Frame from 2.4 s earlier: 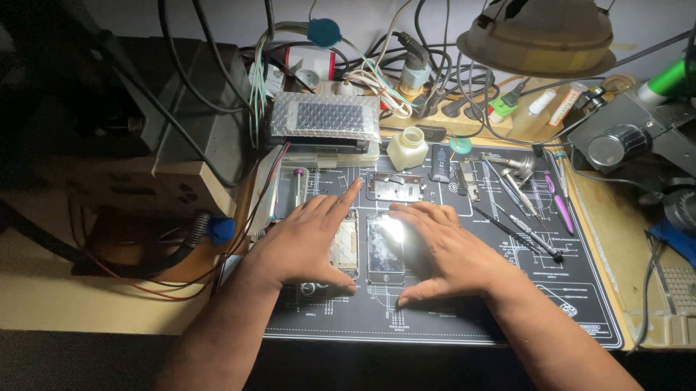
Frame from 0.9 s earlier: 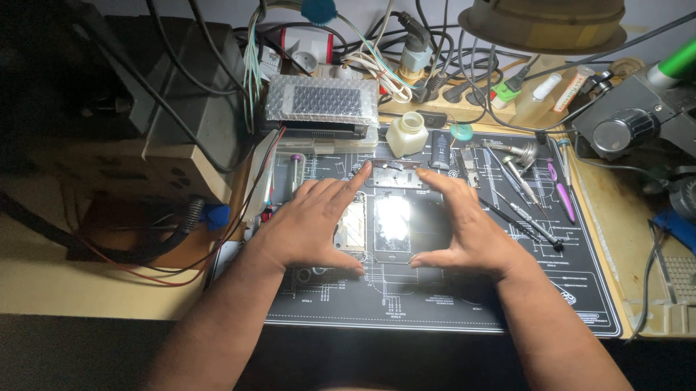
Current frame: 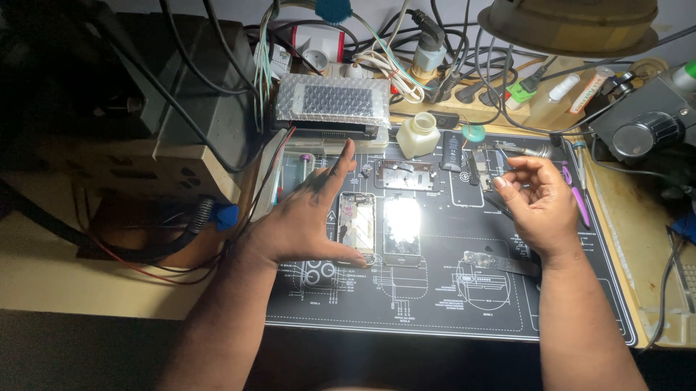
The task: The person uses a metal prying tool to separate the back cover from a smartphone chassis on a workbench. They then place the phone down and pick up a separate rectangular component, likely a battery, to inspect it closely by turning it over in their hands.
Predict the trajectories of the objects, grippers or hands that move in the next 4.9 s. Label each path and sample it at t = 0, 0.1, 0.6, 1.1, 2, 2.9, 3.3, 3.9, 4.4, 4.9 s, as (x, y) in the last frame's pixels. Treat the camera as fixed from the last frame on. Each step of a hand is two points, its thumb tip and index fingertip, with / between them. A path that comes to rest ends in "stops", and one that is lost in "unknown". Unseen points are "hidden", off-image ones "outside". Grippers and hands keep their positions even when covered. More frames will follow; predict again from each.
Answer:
clear plastic tool box: (285, 179) (285, 179) (289, 183) (288, 189) (298, 196) (298, 196) (298, 196) (298, 196) (304, 195) (297, 186)
long thin black tool: hidden hidden hidden hidden (275, 189) (295, 196) (344, 95) (345, 95) (347, 104) (347, 104)
left hand: (361, 266)/(349, 145) (368, 249)/(361, 149) (284, 191)/(290, 189) (289, 204)/(267, 164) (268, 220)/(273, 224) (267, 268)/(262, 271) (280, 114)/(279, 109) (270, 89)/(281, 76) (319, 216)/(301, 170) (330, 215)/(312, 195)
right hand: (500, 182)/(511, 165) (498, 183)/(508, 166) (491, 188)/(499, 169) (479, 195)/(483, 174) (482, 196)/(487, 178) (476, 201)/(479, 184) stops

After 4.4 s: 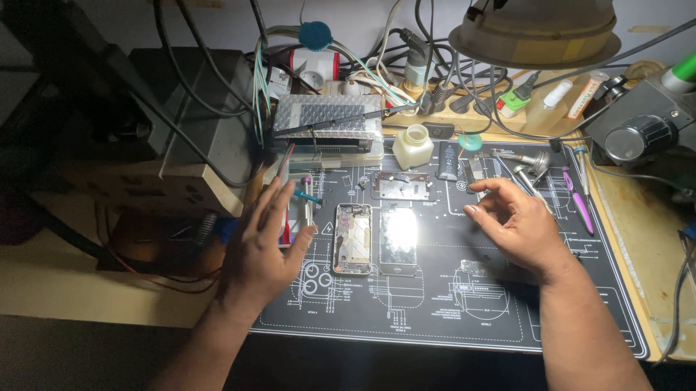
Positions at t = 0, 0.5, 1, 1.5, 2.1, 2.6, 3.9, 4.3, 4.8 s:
clear plastic tool box: (294, 206) (290, 198) stops
left hand: (311, 227)/(293, 183) (324, 225)/(307, 207) (300, 222)/(316, 187) (312, 236)/(314, 198) (316, 237)/(309, 193) (316, 247)/(309, 204) (292, 241)/(289, 192) (320, 254)/(305, 200) (297, 228)/(306, 200)

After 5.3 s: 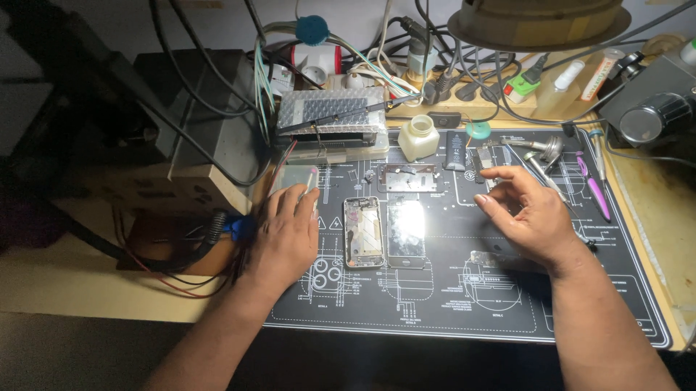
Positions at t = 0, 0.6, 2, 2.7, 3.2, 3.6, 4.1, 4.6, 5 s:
silver phone chassis: (363, 232) (363, 232) (387, 200) (397, 202) (404, 207) (404, 207) (406, 207) (412, 211) (416, 213)
black phone screen panel: (408, 234) (408, 234) (458, 204) (437, 207) (427, 210) stops
left hand: (313, 217)/(317, 194) (378, 264)/(344, 185) (400, 253)/(382, 150) (405, 243)/(391, 146) (397, 243)/(400, 156) (400, 247)/(400, 158) (392, 243)/(404, 158) (411, 242)/(411, 166) (416, 245)/(414, 168)
right hand: (481, 201)/(485, 178) (422, 248)/(423, 202) (460, 177)/(448, 178) (436, 208)/(438, 177) (423, 217)/(425, 183) (423, 219)/(425, 184) (424, 218)/(429, 183) (416, 224)/(425, 189) (419, 219)/(427, 183)

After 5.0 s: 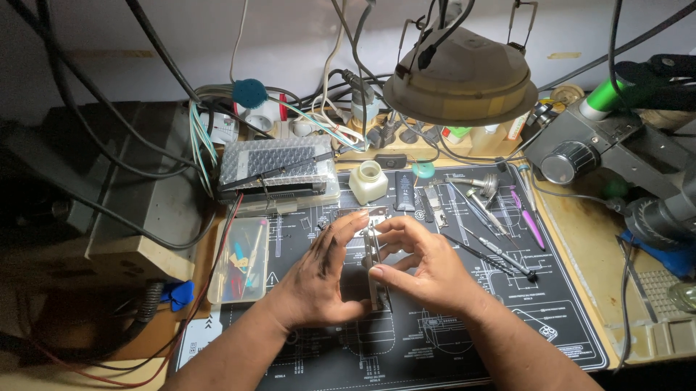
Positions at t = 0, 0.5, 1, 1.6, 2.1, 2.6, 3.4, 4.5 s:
right hand: (374, 273)/(379, 234) (373, 271)/(376, 227) (373, 271)/(375, 225) (375, 270)/(375, 223) (381, 267)/(376, 225) (379, 268)/(375, 226) (380, 276)/(378, 226) (373, 288)/(375, 236)

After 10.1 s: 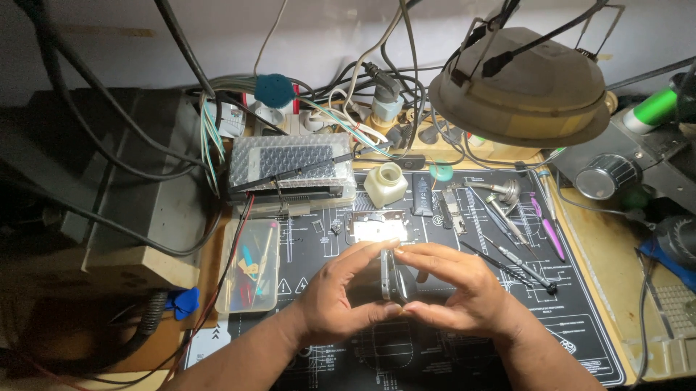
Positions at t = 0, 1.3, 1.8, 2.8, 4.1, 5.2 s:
left hand: (398, 309)/(398, 242) (397, 313)/(383, 244) (396, 310)/(388, 254) (398, 303)/(390, 251) (400, 315)/(387, 263) (394, 313)/(387, 274)

